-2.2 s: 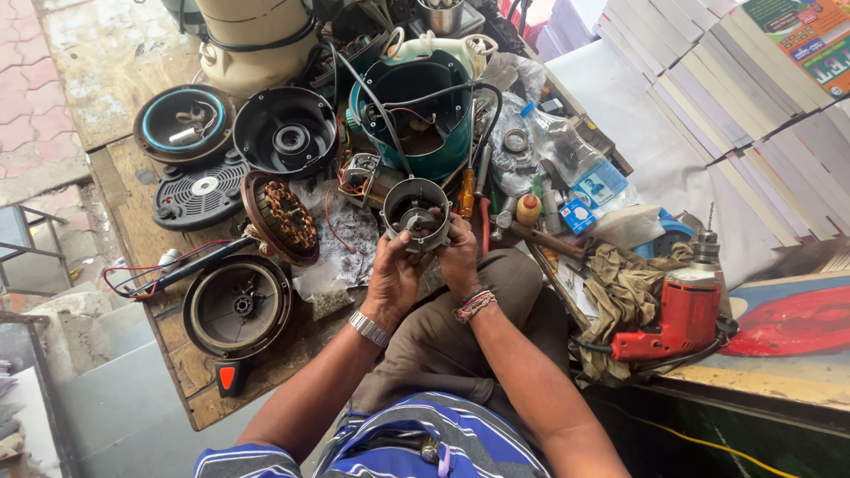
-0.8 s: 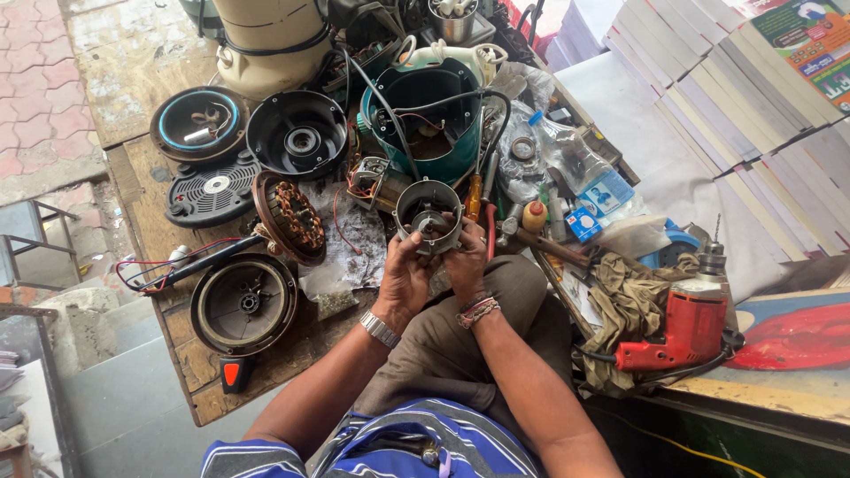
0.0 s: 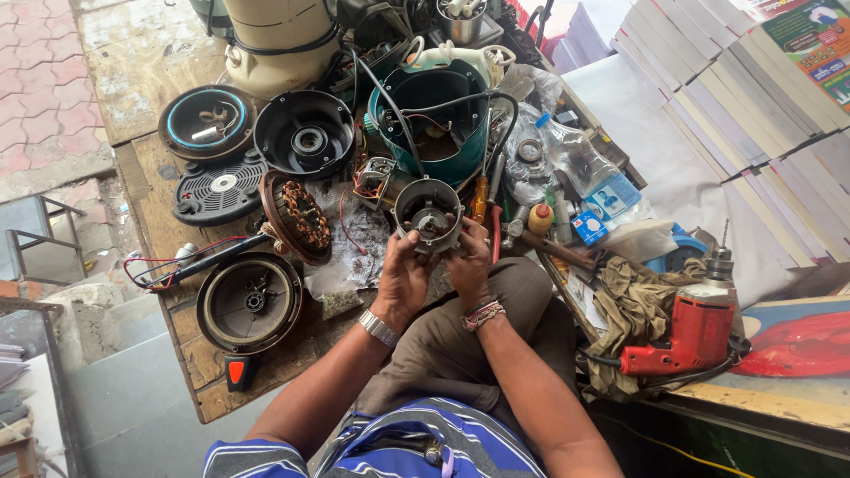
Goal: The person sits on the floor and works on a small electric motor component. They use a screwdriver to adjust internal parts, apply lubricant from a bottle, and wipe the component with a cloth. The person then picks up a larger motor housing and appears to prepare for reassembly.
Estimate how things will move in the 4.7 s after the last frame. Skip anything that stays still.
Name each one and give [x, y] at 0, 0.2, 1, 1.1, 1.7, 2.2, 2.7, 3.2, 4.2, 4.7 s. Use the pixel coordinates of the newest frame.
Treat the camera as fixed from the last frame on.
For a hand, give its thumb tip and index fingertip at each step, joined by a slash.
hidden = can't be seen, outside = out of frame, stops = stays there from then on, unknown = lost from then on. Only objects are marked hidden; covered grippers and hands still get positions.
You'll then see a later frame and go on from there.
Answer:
left hand: [410, 238]/[414, 221] [403, 234]/[411, 219] [407, 237]/[412, 219] [406, 236]/[412, 219] [431, 252]/[415, 211] [430, 246]/[414, 212] [419, 243]/[417, 216] [419, 246]/[419, 223] [413, 243]/[413, 224] [410, 243]/[416, 226]

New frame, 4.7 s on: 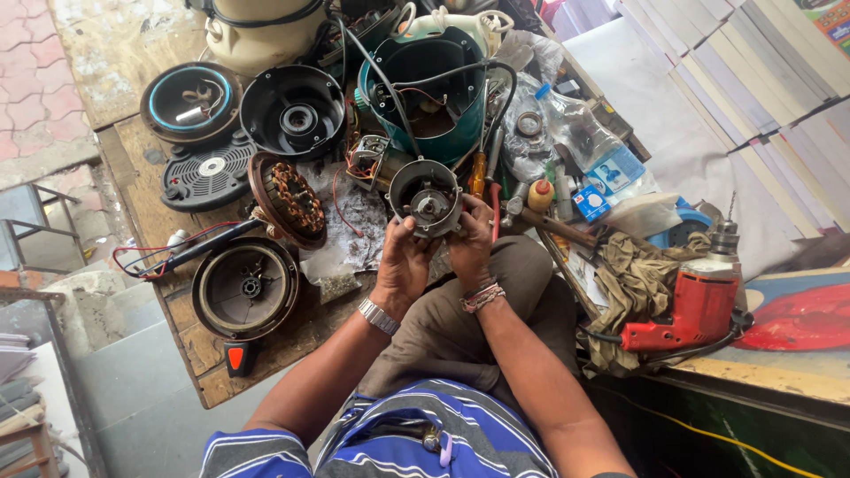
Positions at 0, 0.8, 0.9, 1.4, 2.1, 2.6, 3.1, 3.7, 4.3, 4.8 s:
round grey metal motor housing: [425, 198] [406, 204] [409, 204] [415, 215] [415, 215] [415, 218] [418, 221] [426, 219] [436, 217] [435, 216]
orange-handled screwdriver: [479, 163] [479, 163] [479, 163] [479, 163] [479, 163] [479, 163] [483, 164] [533, 166] [465, 174] [462, 163]
left hand: [407, 223]/[413, 203] [411, 249]/[376, 192] [399, 235]/[407, 200] [434, 265]/[420, 219] [434, 260]/[420, 224] [395, 219]/[388, 210] [403, 219]/[406, 217] [404, 216]/[408, 217] [421, 208]/[421, 216] [421, 207]/[424, 212]
right hand: [438, 222]/[444, 203] [471, 209]/[481, 198] [470, 209]/[480, 198] [478, 234]/[502, 237] [619, 281]/[633, 279] [485, 199]/[496, 183] [484, 204]/[471, 188] [540, 159]/[557, 137] [453, 161]/[462, 129] [450, 171]/[467, 119]

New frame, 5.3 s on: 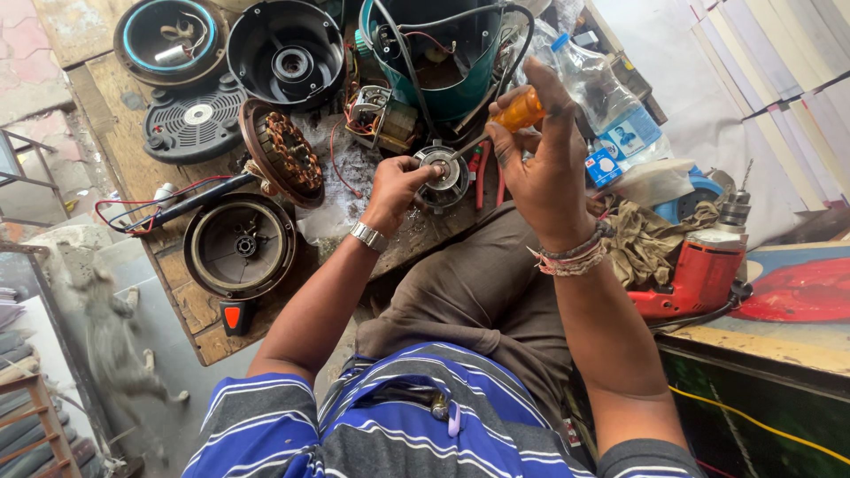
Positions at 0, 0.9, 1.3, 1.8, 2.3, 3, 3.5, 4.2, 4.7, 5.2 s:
orange-handled screwdriver: [505, 121] [502, 128] [501, 127] [488, 136] [488, 131] [481, 134] [481, 132] [459, 71] [472, 91] [473, 125]
left hand: [437, 168]/[434, 174] [440, 166]/[434, 173] [421, 160]/[423, 172] [423, 163]/[427, 173] [432, 168]/[433, 174] [432, 167]/[433, 172] [432, 167]/[434, 173] [431, 166]/[432, 174] [431, 167]/[431, 176] [421, 162]/[416, 176]
right hand: [490, 123]/[530, 66] [484, 133]/[523, 75] [483, 133]/[523, 75] [475, 143]/[504, 80] [475, 142]/[499, 79] [466, 144]/[486, 87] [468, 144]/[486, 87] [441, 76]/outside [448, 94]/[490, 20] [451, 135]/[490, 67]

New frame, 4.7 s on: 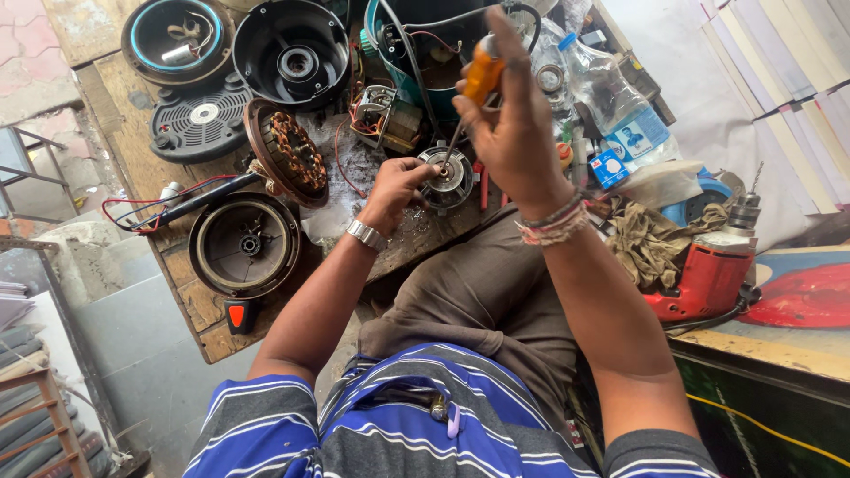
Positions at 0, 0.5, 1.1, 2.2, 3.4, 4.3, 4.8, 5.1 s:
orange-handled screwdriver: [475, 90] [476, 124] [457, 131] [477, 124] [482, 130] [493, 127] [494, 109] [440, 127]
right hand: [451, 93]/[493, 19] [455, 134]/[493, 66] [438, 146]/[455, 88] [456, 139]/[483, 77] [450, 140]/[504, 78] [454, 132]/[516, 71] [471, 113]/[506, 46] [433, 139]/[435, 71]

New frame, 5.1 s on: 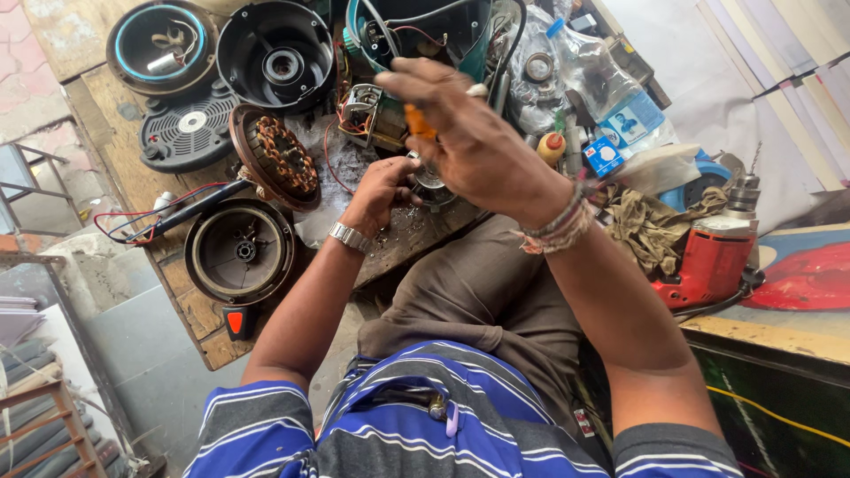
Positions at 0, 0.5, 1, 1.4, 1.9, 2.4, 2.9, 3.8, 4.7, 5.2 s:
orange-handled screwdriver: [420, 122] [426, 112] [426, 115] [432, 113] [491, 106] [488, 114] [474, 119] [441, 101] [446, 108] [449, 106]
right hand: [415, 135]/[410, 66] [402, 135]/[400, 58] [405, 130]/[396, 65] [417, 127]/[412, 67] [470, 112]/[498, 42] [474, 120]/[499, 54] [465, 127]/[477, 63] [419, 118]/[416, 42] [427, 122]/[427, 60] [428, 119]/[429, 57]

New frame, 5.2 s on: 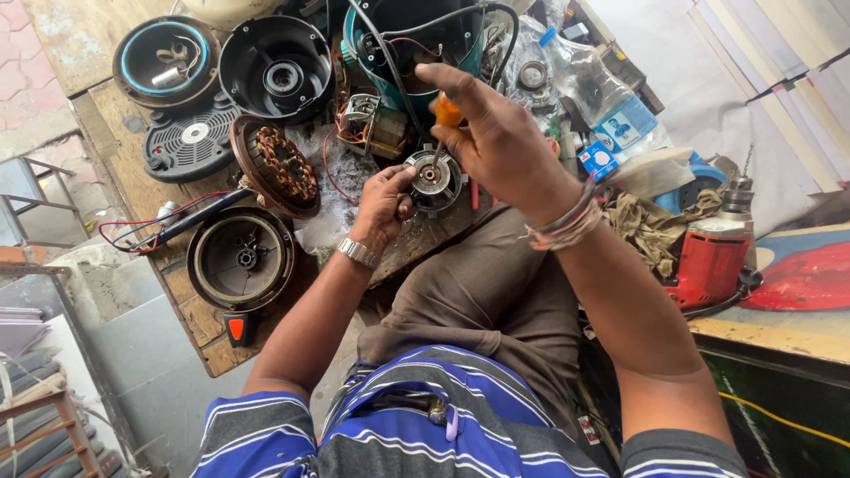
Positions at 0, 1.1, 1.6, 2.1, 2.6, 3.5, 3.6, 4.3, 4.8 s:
round grey metal motor housing: [432, 181] [434, 180] [434, 179] [434, 180] [434, 181] [430, 195] [429, 197] [430, 176] [430, 176]
orange-handled screwdriver: [446, 117] [443, 119] [478, 113] [461, 109] [470, 79] [388, 142] [383, 145] [474, 130] [458, 143]
left hand: [410, 168]/[415, 169] [412, 169]/[416, 169] [412, 168]/[417, 168] [412, 169]/[416, 168] [413, 170]/[418, 170] [411, 173]/[415, 168] [411, 174]/[416, 168] [407, 187]/[398, 184] [422, 203]/[414, 203]
right hand: [426, 130]/[426, 70] [432, 135]/[418, 80] [459, 122]/[483, 53] [442, 122]/[459, 50] [461, 83]/[486, 1] [396, 146]/[350, 100] [398, 145]/[347, 103] [462, 144]/[467, 74] [451, 152]/[476, 98]

